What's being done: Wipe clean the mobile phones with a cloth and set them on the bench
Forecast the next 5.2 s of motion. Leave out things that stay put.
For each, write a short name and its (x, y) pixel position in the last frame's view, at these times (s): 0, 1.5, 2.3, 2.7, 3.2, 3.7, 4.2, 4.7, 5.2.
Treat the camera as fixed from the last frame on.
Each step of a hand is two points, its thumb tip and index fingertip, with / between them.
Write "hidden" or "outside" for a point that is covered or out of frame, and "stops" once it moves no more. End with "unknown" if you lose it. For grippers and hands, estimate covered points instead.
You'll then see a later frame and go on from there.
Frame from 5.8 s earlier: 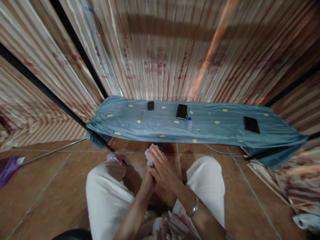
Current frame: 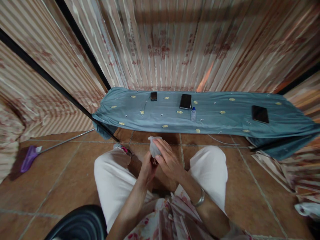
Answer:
checkered flip phone: (154, 158) (137, 145) (144, 148) (151, 145) (157, 144) (154, 143) (155, 143) (158, 141) (161, 149)
small white wiping cloth: (154, 146) (135, 152) (150, 151) (155, 148) (161, 138) (161, 147) (154, 148) (160, 147) (160, 139)
left hand: (155, 151)/(156, 147) (130, 143)/(136, 140) (138, 143)/(143, 140) (146, 143)/(153, 139) (152, 139)/(156, 136) (150, 140)/(156, 137) (153, 140)/(155, 140) (158, 141)/(157, 136) (161, 144)/(158, 137)
right hand: (157, 156)/(153, 140) (134, 173)/(132, 153) (152, 165)/(150, 148) (154, 166)/(159, 146) (167, 143)/(164, 132) (167, 151)/(161, 143) (158, 151)/(153, 145) (161, 144)/(161, 140) (161, 137)/(160, 135)

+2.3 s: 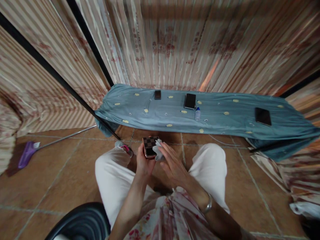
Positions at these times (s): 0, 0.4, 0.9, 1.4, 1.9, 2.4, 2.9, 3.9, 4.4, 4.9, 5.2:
checkered flip phone: (150, 147) (157, 144) (163, 143) (160, 142) (161, 141) (165, 140) (167, 148) (169, 147) (168, 146) (166, 149) (168, 142)
small white wiping cloth: (158, 150) (163, 147) (168, 137) (167, 146) (161, 146) (167, 146) (166, 138) (172, 136) (174, 140) (166, 142) (162, 147)
left hand: (145, 142)/(150, 138) (152, 141)/(159, 138) (158, 137)/(162, 135) (155, 138)/(162, 136) (159, 138)/(160, 139) (165, 139)/(163, 135) (167, 143)/(164, 136) (161, 138)/(166, 134) (160, 140)/(168, 135) (163, 141)/(169, 139) (160, 141)/(165, 138)
right hand: (160, 163)/(158, 146) (163, 164)/(167, 145) (174, 142)/(170, 131) (173, 150)/(167, 142) (165, 149)/(160, 144) (168, 143)/(167, 138) (168, 136)/(167, 134) (173, 133)/(168, 133) (177, 143)/(179, 132) (170, 149)/(168, 135) (168, 157)/(163, 144)

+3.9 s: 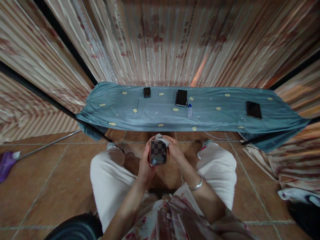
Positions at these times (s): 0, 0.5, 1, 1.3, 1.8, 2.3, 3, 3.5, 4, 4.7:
checkered flip phone: (158, 152) (157, 151) (156, 154) (158, 146) (154, 150) (155, 151) (153, 147) (149, 148) (154, 149) (153, 150)
small white wiping cloth: (162, 139) (164, 144) (154, 147) (150, 154) (161, 152) (159, 154) (151, 156) (158, 155) (159, 153) (149, 161)
left hand: (149, 144)/(154, 138) (149, 145)/(157, 139) (152, 145)/(159, 143) (149, 146)/(155, 142) (147, 144)/(154, 139) (148, 146)/(154, 142) (147, 146)/(154, 141) (141, 143)/(147, 138) (145, 145)/(152, 140) (154, 169)/(149, 155)
right hand: (162, 136)/(157, 136) (167, 147)/(169, 134) (159, 155)/(156, 140) (157, 164)/(150, 151) (166, 163)/(163, 150) (165, 162)/(158, 153) (159, 163)/(149, 154) (165, 162)/(157, 154) (166, 161)/(159, 152) (157, 168)/(149, 161)

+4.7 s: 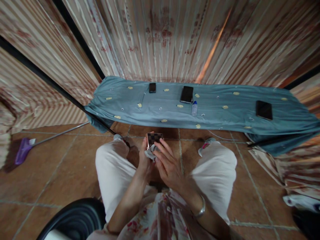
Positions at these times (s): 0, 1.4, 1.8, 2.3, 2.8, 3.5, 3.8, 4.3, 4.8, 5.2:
checkered flip phone: (155, 142) (155, 141) (156, 145) (159, 153) (162, 153) (159, 147) (155, 146) stops
small white wiping cloth: (150, 153) (152, 151) (159, 146) (154, 141) (159, 139) (164, 136) (163, 140) (167, 145) (160, 147) (159, 148)
left hand: (155, 160)/(151, 146) (147, 140)/(152, 135) (152, 139)/(157, 135) (159, 147)/(160, 146) (158, 143)/(158, 138) (152, 138)/(157, 134) (147, 138)/(155, 135) (147, 138)/(157, 134) (153, 140)/(160, 139) (149, 141)/(156, 136)
right hand: (158, 160)/(150, 152) (160, 161)/(153, 150) (160, 157)/(161, 140) (159, 145)/(154, 135) (165, 141)/(157, 137) (167, 141)/(164, 132) (165, 147)/(163, 136) (167, 153)/(167, 140) (162, 155)/(158, 143) (159, 157)/(158, 143)

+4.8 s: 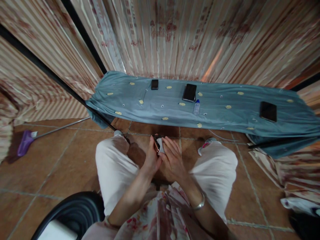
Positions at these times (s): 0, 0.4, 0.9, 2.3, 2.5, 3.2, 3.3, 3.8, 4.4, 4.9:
checkered flip phone: (157, 144) (156, 143) (162, 146) (165, 154) (168, 153) (168, 152) (167, 152) (161, 145) (165, 153) (164, 150)
small white wiping cloth: (160, 145) (159, 145) (163, 137) (172, 142) (177, 132) (169, 130) (169, 130) (165, 139) (164, 129) (166, 128)
left hand: (153, 137)/(160, 136) (149, 138)/(156, 134) (157, 141)/(165, 137) (156, 142)/(166, 140) (159, 144)/(170, 143) (158, 148)/(169, 147) (157, 148)/(168, 146) (153, 145)/(159, 141) (155, 146)/(163, 143) (155, 146)/(161, 143)
right hand: (162, 153)/(159, 141) (159, 155)/(159, 140) (162, 143)/(162, 131) (173, 151)/(170, 139) (178, 137)/(172, 132) (166, 145)/(169, 127) (164, 148)/(167, 129) (157, 165)/(158, 144) (158, 147)/(160, 128) (164, 143)/(166, 126)

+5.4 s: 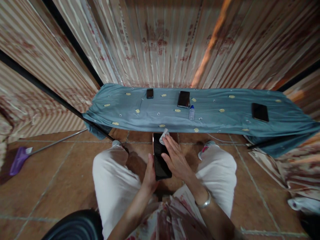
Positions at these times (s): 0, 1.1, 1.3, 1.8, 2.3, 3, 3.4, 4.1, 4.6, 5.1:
checkered flip phone: (161, 157) (153, 144) (150, 145) (148, 146) (157, 154) (162, 161) (159, 161) (161, 160) (160, 155) (155, 150)
small white wiping cloth: (163, 137) (156, 152) (155, 155) (157, 152) (161, 141) (158, 136) (159, 140) (156, 136) (164, 140) (160, 145)
left hand: (151, 153)/(163, 150) (145, 158)/(151, 150) (141, 152)/(149, 146) (142, 146)/(154, 144) (150, 153)/(159, 149) (154, 155)/(162, 150) (153, 155)/(161, 151) (155, 154)/(161, 153) (153, 153)/(160, 151) (148, 148)/(157, 146)
right hand: (163, 154)/(163, 138) (149, 181)/(149, 158) (147, 187)/(148, 162) (156, 175)/(156, 156) (160, 160)/(160, 142) (157, 152)/(156, 135) (155, 162)/(152, 147) (157, 152)/(156, 136) (168, 144)/(164, 134) (163, 157)/(160, 144)

